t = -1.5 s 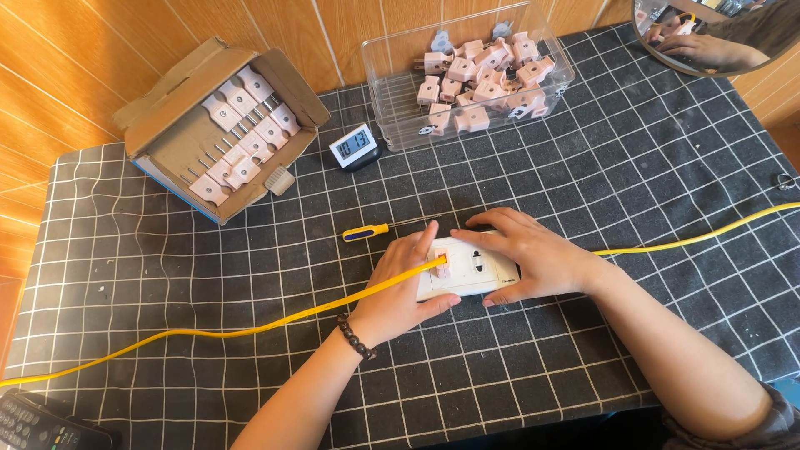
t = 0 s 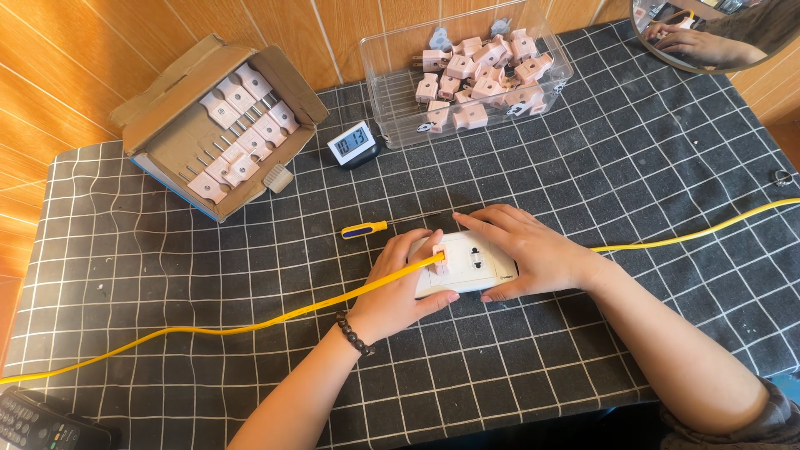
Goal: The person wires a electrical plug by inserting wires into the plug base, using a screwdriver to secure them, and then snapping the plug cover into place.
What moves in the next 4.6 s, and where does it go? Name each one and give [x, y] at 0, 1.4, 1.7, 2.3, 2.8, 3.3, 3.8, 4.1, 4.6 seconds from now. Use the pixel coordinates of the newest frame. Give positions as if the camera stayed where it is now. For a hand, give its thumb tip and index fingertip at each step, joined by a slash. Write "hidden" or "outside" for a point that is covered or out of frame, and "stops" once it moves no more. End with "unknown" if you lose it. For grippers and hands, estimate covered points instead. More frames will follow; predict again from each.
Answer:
white power strip: [466, 262] [467, 264] [467, 265] [468, 265] [468, 265] [470, 272] [490, 214] [568, 147] [570, 152]
yellow cable with stripped end: [225, 331] [225, 331] [225, 331] [225, 331] [225, 331] [233, 340] [234, 328] [233, 306] [247, 301]
pink plug body: [440, 259] [440, 260] [440, 260] [439, 261] [439, 262] [441, 270] [414, 240] [422, 227] [460, 236]
left hand: [452, 296]/[439, 225] [453, 297]/[438, 225] [452, 297]/[437, 227] [453, 296]/[433, 222] [453, 297]/[436, 224] [452, 292]/[448, 243] [410, 252]/[407, 220] [405, 248]/[405, 214] [394, 247]/[442, 237]

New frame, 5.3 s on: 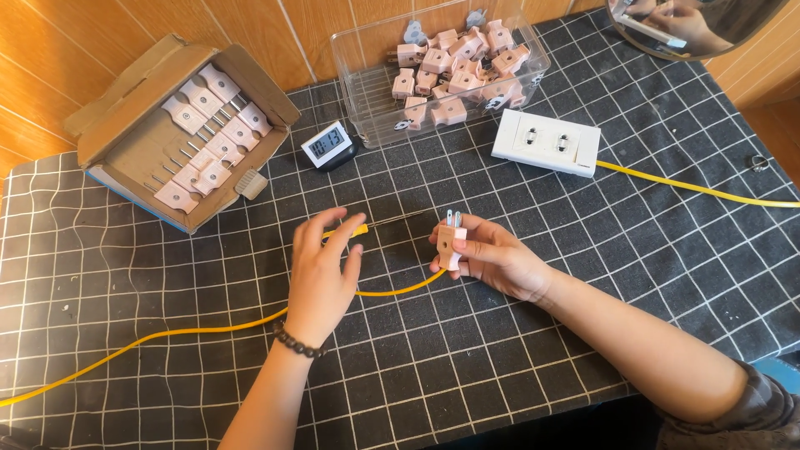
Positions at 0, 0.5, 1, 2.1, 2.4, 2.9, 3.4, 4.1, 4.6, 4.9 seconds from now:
yellow-handled screwdriver: [359, 230] [366, 224] [387, 256] [382, 253] [383, 248] [384, 253] [388, 253] [385, 243] stops
yellow cable with stripped end: [231, 329] [232, 331] [232, 317] [235, 312] [239, 309] [229, 310] stops
pink plug body: [450, 246] [447, 242] [463, 216] [455, 221] [457, 220] [457, 222] [456, 222] [457, 222] [456, 226] [459, 216]
metal plug prong: [450, 219] hidden hidden [451, 199] [453, 197] [453, 198] [452, 198] [453, 197] [450, 201] [456, 191]
metal plug prong: [458, 219] hidden hidden [456, 204] [458, 201] [458, 202] [457, 201] [458, 200] [455, 205] [461, 195]
left hand: [349, 246]/[361, 214] [340, 237]/[353, 218] [387, 263]/[384, 247] [375, 250]/[383, 243] [368, 248]/[384, 241] [362, 241]/[381, 247] [377, 250]/[387, 245] [373, 245]/[384, 231] [373, 242]/[384, 236] [384, 252]/[388, 225]
right hand: [451, 242]/[434, 234] [454, 235]/[429, 223] [472, 210]/[448, 193] [459, 230]/[453, 199] stops

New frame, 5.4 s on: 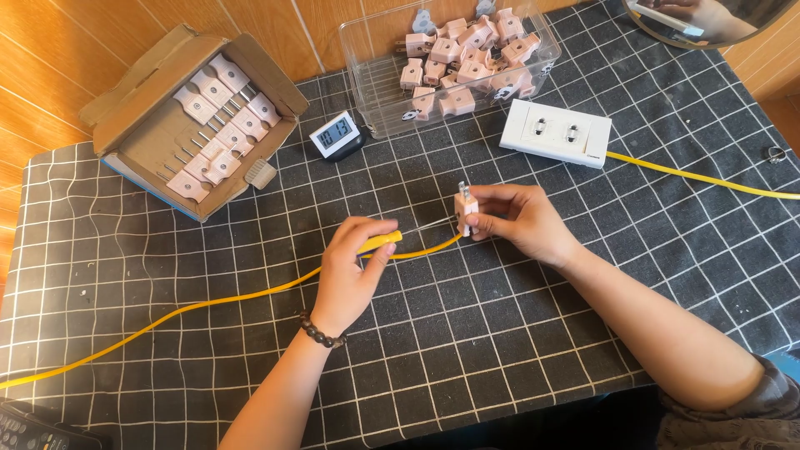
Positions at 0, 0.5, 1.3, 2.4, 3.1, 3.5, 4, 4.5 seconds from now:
yellow-handled screwdriver: [392, 236] [392, 236] [392, 239] [415, 279] [410, 269] stops
pink plug body: [466, 212] [465, 213] [467, 213] [469, 202] [519, 199] [547, 197] stops
tiny metal nut: hidden hidden hidden [504, 334] [504, 334] [500, 327] [495, 318] [461, 211]
left hand: [389, 240]/[394, 222] [382, 238]/[392, 226] [390, 244]/[395, 220] [406, 273]/[414, 262] [400, 266]/[406, 253] stops
right hand: [464, 226]/[460, 194] [465, 226]/[460, 196] [463, 224]/[460, 195] [473, 197]/[459, 192] [504, 209]/[518, 168] [501, 331]/[491, 321] [491, 320]/[485, 317] [494, 195]/[484, 186]

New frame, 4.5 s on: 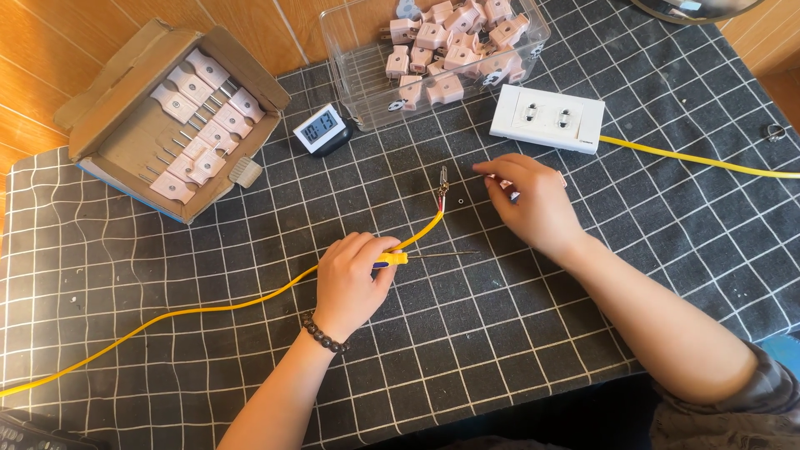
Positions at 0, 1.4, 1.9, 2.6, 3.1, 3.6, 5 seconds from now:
yellow-handled screwdriver: [399, 257] [391, 258] [388, 260] [394, 256] [394, 260] [390, 249] [376, 231]
metal plug prong: [442, 183] [442, 183] [442, 183] [442, 183] [441, 180] [441, 187] [451, 197]
left hand: [392, 262]/[395, 243] [385, 264]/[388, 244] [382, 266]/[386, 246] [388, 258]/[395, 245] [388, 261]/[393, 244] [392, 257]/[389, 228] [372, 234]/[378, 217]
right hand: [487, 184]/[476, 174] [206, 362]/[218, 362] unknown

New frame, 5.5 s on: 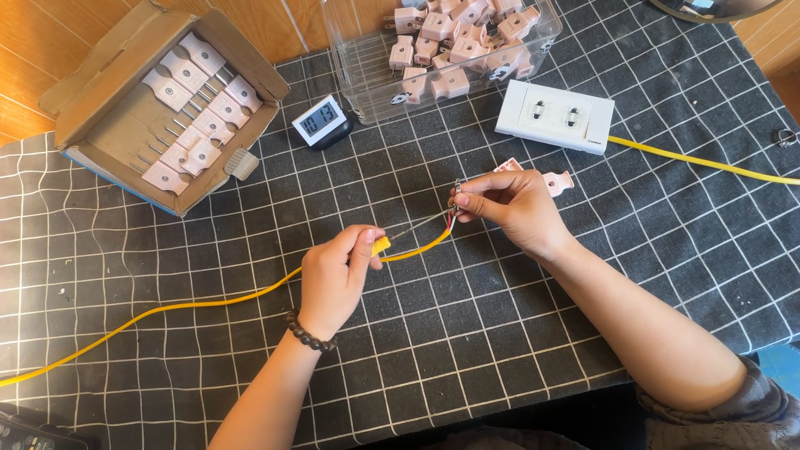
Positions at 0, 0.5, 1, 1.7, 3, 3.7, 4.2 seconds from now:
yellow-handled screwdriver: [381, 244] [402, 266] [397, 261] [387, 243] [376, 235] [377, 233] [387, 251]
metal plug prong: [456, 198] [451, 196] [440, 185] [454, 203] [462, 225] stops
metal plug prong: [459, 193] [456, 189] [444, 181] [458, 192] [456, 203] stops
left hand: [370, 234]/[383, 235] [400, 264]/[403, 255] [395, 259]/[399, 248] [390, 251]/[387, 232] [361, 231]/[377, 222] [376, 240]/[378, 215] [404, 260]/[389, 242]
right hand: [456, 198]/[453, 190] [459, 190]/[459, 184] [460, 221]/[465, 220] [459, 192]/[452, 194] [456, 203]/[457, 204] [455, 196]/[455, 195] [455, 196]/[453, 196]

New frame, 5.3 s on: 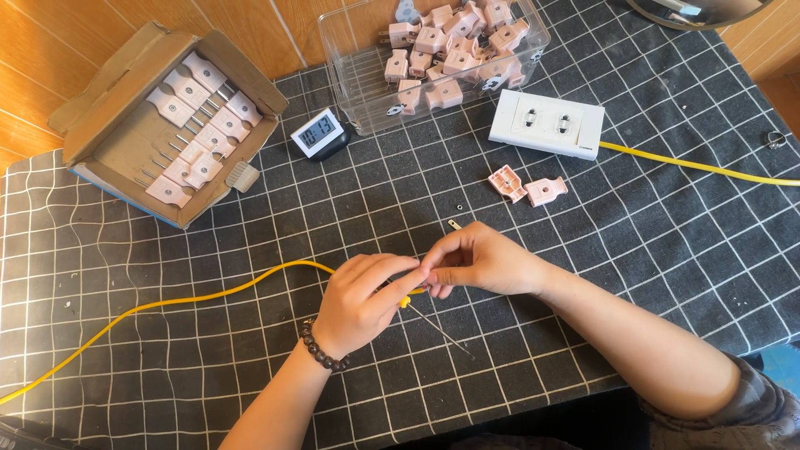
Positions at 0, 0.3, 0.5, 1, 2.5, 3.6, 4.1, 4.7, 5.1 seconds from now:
yellow-handled screwdriver: [405, 301] [397, 293] [399, 283] [402, 294] [397, 287] [399, 253] stops
pink plug body: [545, 190] [545, 190] [539, 188] [537, 178] [432, 275] [473, 203] [470, 210] stops
metal plug prong: [430, 258] [425, 272] [424, 270] [429, 280] [427, 272] [459, 193] [452, 200] stops
left hand: [407, 284]/[428, 273] [402, 275]/[416, 270] [399, 273]/[413, 266] [408, 281]/[419, 278] [403, 272]/[412, 270] [398, 265]/[395, 245] [394, 258]/[409, 249] [392, 257]/[391, 232] [391, 256]/[393, 234]
right hand: [424, 282]/[416, 279] [457, 222]/[450, 204] [529, 191]/[537, 157] [517, 180]/[521, 161] [415, 290]/[437, 308] [459, 205]/[461, 215] [460, 215]/[460, 211] [460, 213]/[461, 215] [460, 215]/[461, 219]

